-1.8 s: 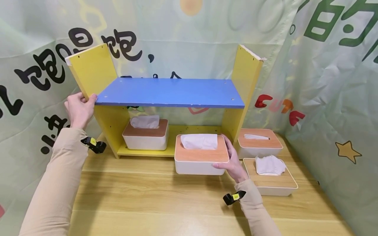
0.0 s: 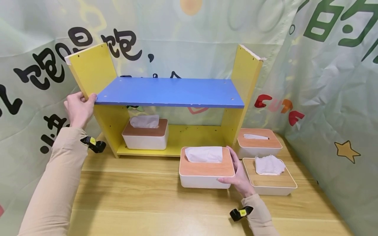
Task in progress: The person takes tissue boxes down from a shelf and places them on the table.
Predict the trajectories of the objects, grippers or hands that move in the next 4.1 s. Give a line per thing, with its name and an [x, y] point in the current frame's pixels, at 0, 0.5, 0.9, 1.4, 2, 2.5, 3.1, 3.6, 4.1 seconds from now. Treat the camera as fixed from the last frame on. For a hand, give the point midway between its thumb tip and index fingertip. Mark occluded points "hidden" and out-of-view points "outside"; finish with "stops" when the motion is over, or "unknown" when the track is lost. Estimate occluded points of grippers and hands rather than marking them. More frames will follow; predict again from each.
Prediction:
right hand: [226, 163] [226, 165] [225, 166] [225, 167] [227, 168] [228, 169] stops

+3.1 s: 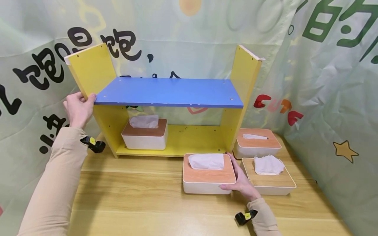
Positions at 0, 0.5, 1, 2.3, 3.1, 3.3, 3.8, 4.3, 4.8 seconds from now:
right hand: [228, 169] [228, 169] [229, 170] [230, 169] [237, 159] [236, 158] [233, 157] [229, 156] [220, 153]

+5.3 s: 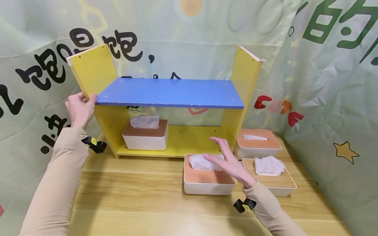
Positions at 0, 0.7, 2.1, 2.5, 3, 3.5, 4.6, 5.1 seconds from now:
right hand: [211, 147] [191, 134] [166, 129] [166, 130] [166, 130] [165, 132] [163, 130] [161, 128]

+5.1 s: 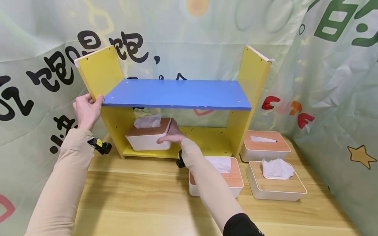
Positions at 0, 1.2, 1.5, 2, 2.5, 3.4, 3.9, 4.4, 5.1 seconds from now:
white tissue box with wooden lid: [149, 134] [152, 131] [152, 132] [152, 132] [151, 134] [150, 142] [149, 148] [149, 153] [148, 160]

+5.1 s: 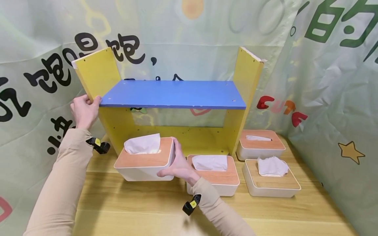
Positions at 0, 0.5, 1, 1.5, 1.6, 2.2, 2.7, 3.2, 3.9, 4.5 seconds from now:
white tissue box with wooden lid: [145, 159] [145, 163] [145, 167] [144, 171] [145, 171] [147, 172] stops
right hand: [168, 155] [165, 159] [164, 164] [163, 168] [164, 168] [169, 169] stops

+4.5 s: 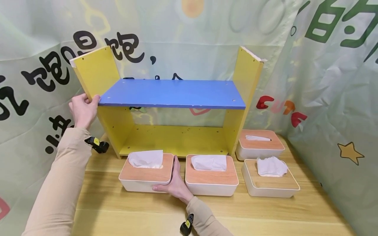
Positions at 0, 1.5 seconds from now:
right hand: [168, 171] [181, 144]

